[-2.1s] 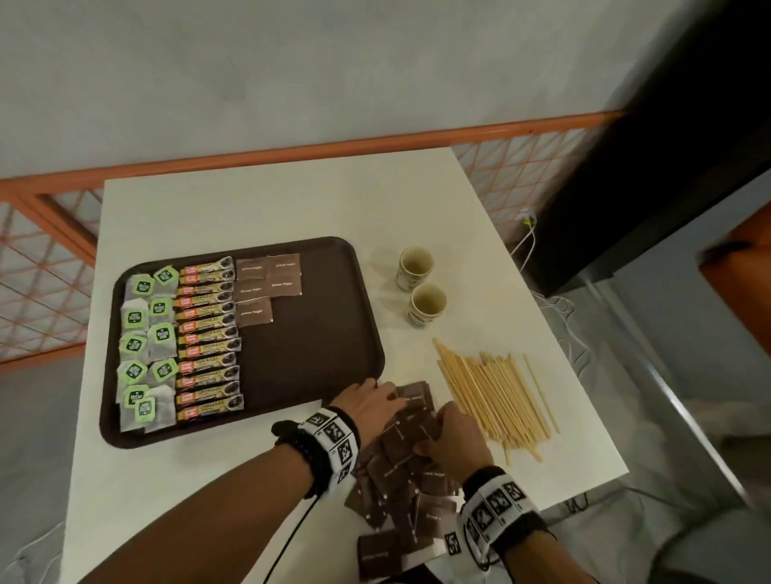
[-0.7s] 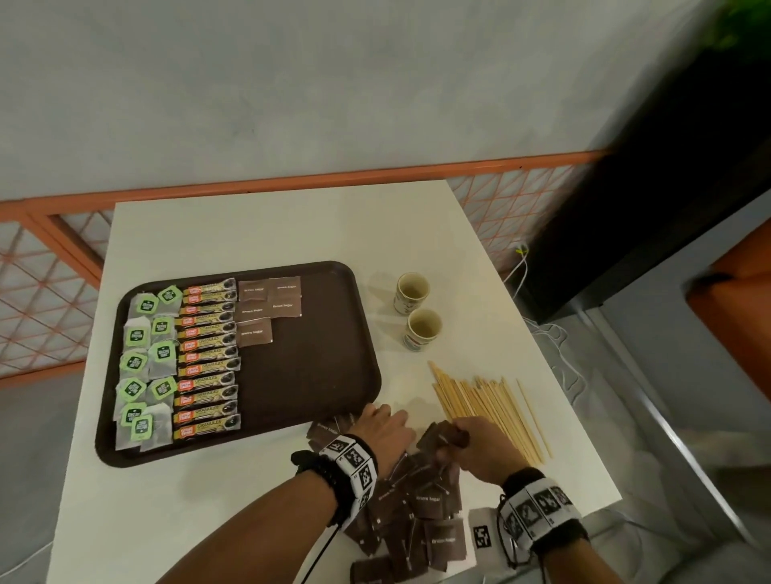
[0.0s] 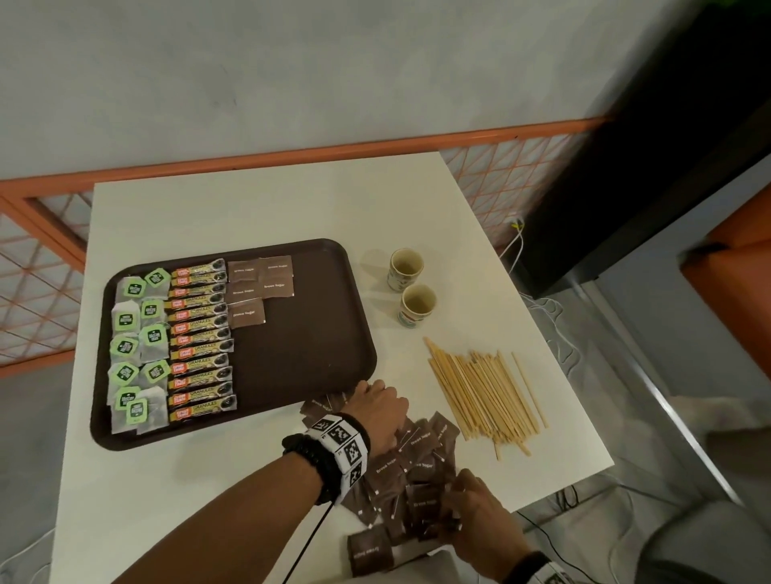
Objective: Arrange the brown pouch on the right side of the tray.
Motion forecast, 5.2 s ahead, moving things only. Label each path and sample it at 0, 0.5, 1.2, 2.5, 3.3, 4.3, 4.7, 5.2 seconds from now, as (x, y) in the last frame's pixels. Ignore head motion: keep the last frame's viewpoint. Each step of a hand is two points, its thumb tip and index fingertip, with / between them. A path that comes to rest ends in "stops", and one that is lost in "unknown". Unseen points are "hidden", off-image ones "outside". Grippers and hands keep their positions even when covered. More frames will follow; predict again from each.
brown sugar pouch: hidden hidden hidden (215, 373) (277, 308) (282, 309) (282, 310) (275, 307)
brown sugar pouch: hidden hidden hidden hidden hidden (167, 376) (166, 374) (206, 354)
left hand: (394, 431)/(396, 418) (380, 421)/(383, 423) (344, 382)/(392, 414) (224, 372)/(234, 379) (203, 354)/(203, 356) (162, 385)/(181, 357) (155, 393)/(180, 349) (193, 368)/(208, 352)
right hand: (430, 524)/(426, 508) (413, 504)/(407, 497) (365, 468)/(354, 442) (226, 386)/(228, 376) (289, 307)/(286, 309) (286, 311)/(298, 306) (281, 314)/(292, 310) (207, 350)/(216, 359)

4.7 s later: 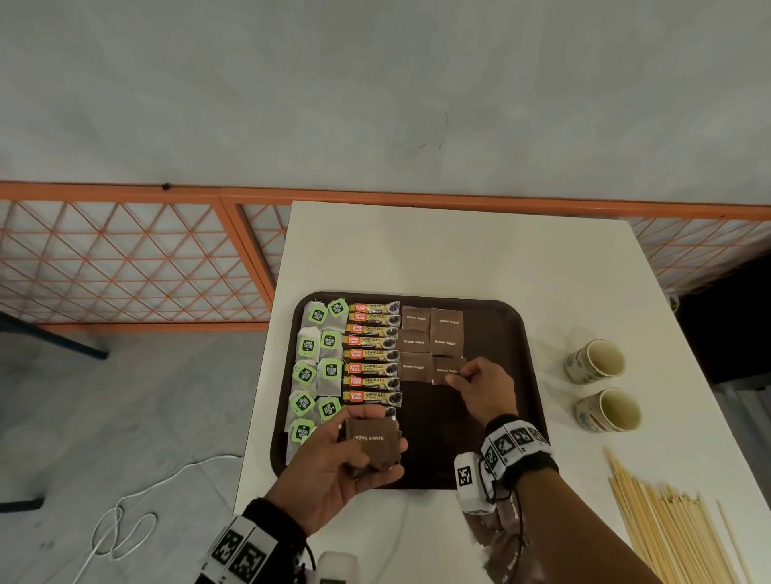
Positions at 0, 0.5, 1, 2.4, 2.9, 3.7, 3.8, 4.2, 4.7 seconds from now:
brown sugar pouch: (372, 442) (409, 428) (424, 470) (416, 399) stops
brown sugar pouch: hidden hidden hidden hidden (358, 467) (454, 401) (449, 400) stops
brown sugar pouch: hidden hidden hidden hidden hidden (382, 484) (372, 485) (373, 473) (399, 453)
left hand: (371, 468)/(390, 418) (402, 445)/(412, 428) (419, 473)/(419, 475) (359, 468)/(355, 472) (348, 457)/(372, 439) (383, 474)/(388, 456) (371, 485)/(377, 456) (375, 477)/(382, 447) (404, 468)/(409, 461)
right hand: (448, 376)/(459, 375) (418, 429)/(424, 441) (429, 450)/(428, 450) (422, 417)/(421, 399) (413, 420)/(412, 418) (465, 404)/(463, 405) (457, 401)/(459, 402) (454, 395)/(470, 395) (412, 467)/(414, 472)

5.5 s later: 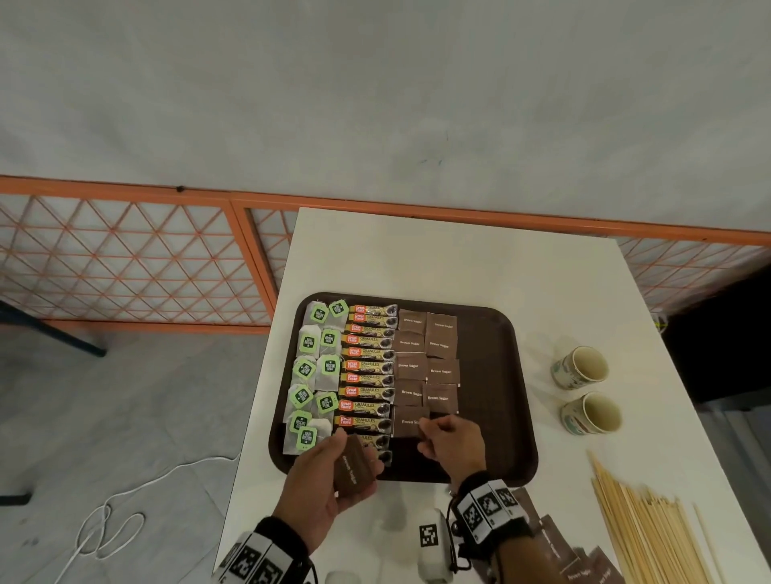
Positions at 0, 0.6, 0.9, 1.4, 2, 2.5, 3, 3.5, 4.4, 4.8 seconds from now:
brown sugar pouch: (352, 466) (393, 438) (428, 451) (441, 425) stops
left hand: (344, 434)/(363, 442) (376, 422)/(400, 419) (419, 453)/(423, 456) (381, 469)/(377, 484) (379, 472)/(375, 484) (346, 476)/(343, 488) (443, 511)/(438, 520) outside outside (498, 564)/(512, 540)
right hand: (423, 422)/(423, 429) (381, 461)/(391, 466) (440, 458)/(436, 466) (456, 423)/(456, 425) (460, 405)/(467, 410) (428, 346)/(452, 346) (529, 446)/(537, 452) outside outside/(511, 559) (585, 564)/(573, 539)

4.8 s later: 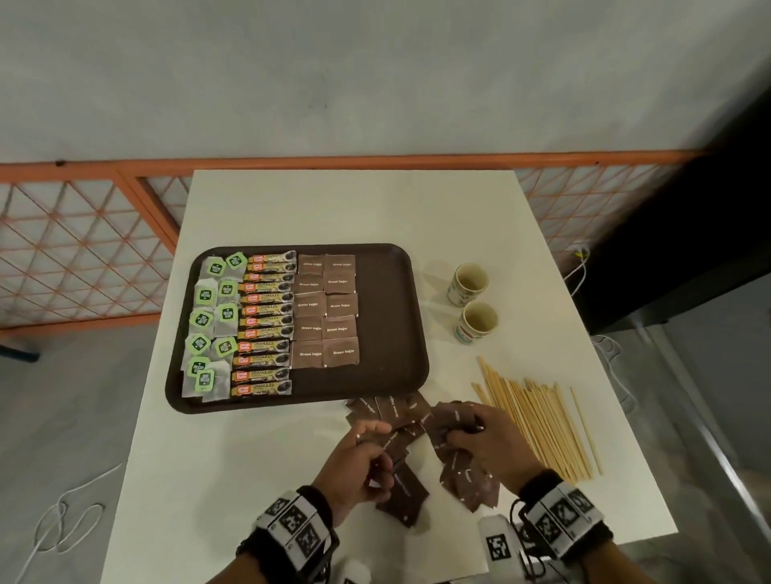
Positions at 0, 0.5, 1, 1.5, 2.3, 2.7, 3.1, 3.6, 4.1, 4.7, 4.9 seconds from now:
brown sugar pouch: hidden hidden (427, 390) (381, 370) (304, 379) stops
brown sugar pouch: hidden hidden hidden (350, 411) (223, 443) (211, 434) (257, 408) (334, 395) (343, 376) stops
brown sugar pouch: hidden hidden hidden hidden hidden hidden hidden hidden (251, 439) (250, 413) (256, 396)
left hand: (378, 452)/(393, 432) (365, 379)/(398, 396) (366, 383)/(378, 376) (360, 370)/(380, 379) (239, 423)/(245, 411) (223, 413)/(234, 403) (250, 411)/(263, 385) (300, 422)/(297, 401) (263, 421)/(274, 404) (260, 410)/(277, 387) (258, 395)/(273, 366)
right hand: (452, 438)/(437, 418) (367, 441)/(348, 393) (425, 374)/(425, 355) (402, 360)/(398, 351) (319, 376)/(323, 383) (317, 380)/(327, 380) (279, 377)/(285, 386) (342, 391)/(341, 390) (351, 380)/(356, 377) (350, 359)/(358, 357) (324, 333)/(324, 339)

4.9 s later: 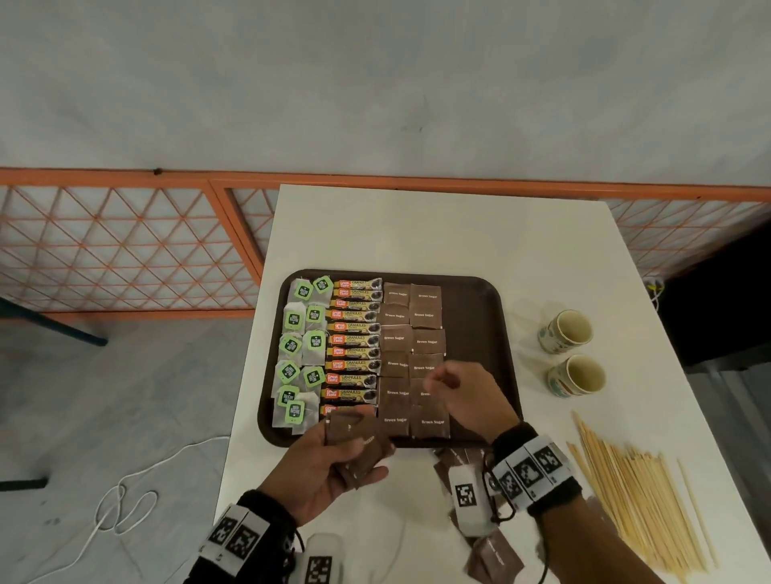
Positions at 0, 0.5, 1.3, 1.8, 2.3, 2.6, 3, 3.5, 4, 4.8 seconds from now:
brown sugar pouch: (365, 450) (387, 426) (399, 289) stops
brown sugar pouch: hidden hidden hidden hidden (343, 410) (399, 402) (430, 299) (424, 294) stops
brown sugar pouch: hidden hidden hidden hidden hidden hidden hidden (337, 405) (395, 415) (403, 319)
left hand: (367, 450)/(378, 416) (358, 408)/(374, 411) (328, 427)/(332, 409) (318, 423)/(327, 402) (336, 419)/(344, 384) (392, 408)/(389, 388) (354, 398)/(363, 393) (336, 398)/(357, 389) (389, 413)/(398, 390) (325, 401)/(344, 398)
right hand: (425, 380)/(424, 386) (404, 415)/(401, 431) (406, 287)/(413, 290) (403, 291)/(421, 295) (375, 341)/(385, 350) (399, 395)/(397, 399) (446, 299)/(445, 302) (432, 287)/(440, 289) (385, 378)/(386, 375) (412, 319)/(416, 324)

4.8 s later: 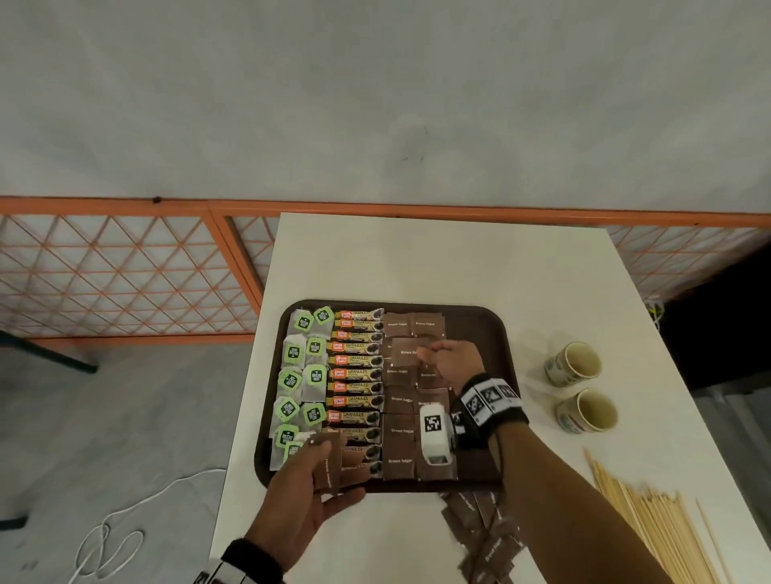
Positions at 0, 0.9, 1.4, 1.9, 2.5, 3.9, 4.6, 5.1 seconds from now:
brown sugar pouch: (328, 462) (367, 449) (412, 408) (425, 381) (411, 387) (430, 347) stops
brown sugar pouch: hidden (342, 432) (380, 401) (380, 396) (378, 388) (392, 420) (400, 371) (409, 378)
left hand: (327, 445)/(348, 441) (363, 413)/(376, 424) (392, 402)/(403, 393) (390, 402)/(407, 402) (389, 394)/(408, 403) (382, 418)/(386, 432) (356, 463)/(355, 483) (467, 518)/(455, 529)
right hand: (417, 352)/(421, 357) (370, 393)/(393, 416) (424, 387)/(429, 407) (433, 377)/(428, 380) (421, 377)/(422, 382) (386, 434)/(396, 436) (407, 369)/(416, 375) (535, 492)/(546, 502)

